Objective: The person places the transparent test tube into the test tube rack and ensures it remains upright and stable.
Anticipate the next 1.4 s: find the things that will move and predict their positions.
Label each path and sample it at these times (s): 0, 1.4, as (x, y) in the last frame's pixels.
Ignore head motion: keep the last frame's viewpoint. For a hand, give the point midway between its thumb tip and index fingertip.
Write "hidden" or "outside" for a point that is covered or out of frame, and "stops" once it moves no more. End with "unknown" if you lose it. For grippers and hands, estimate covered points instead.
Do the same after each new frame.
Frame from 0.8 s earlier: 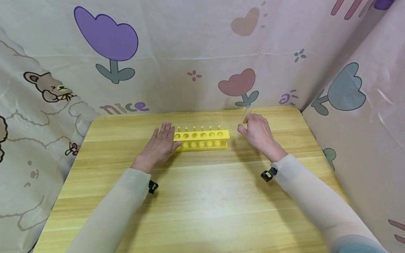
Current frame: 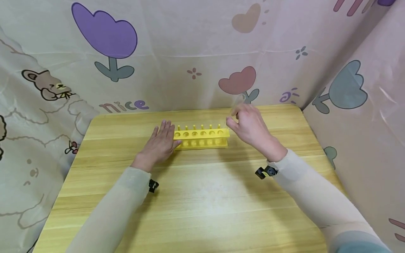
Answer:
transparent test tube: (233, 116) (223, 126)
right hand: (228, 118) (218, 131)

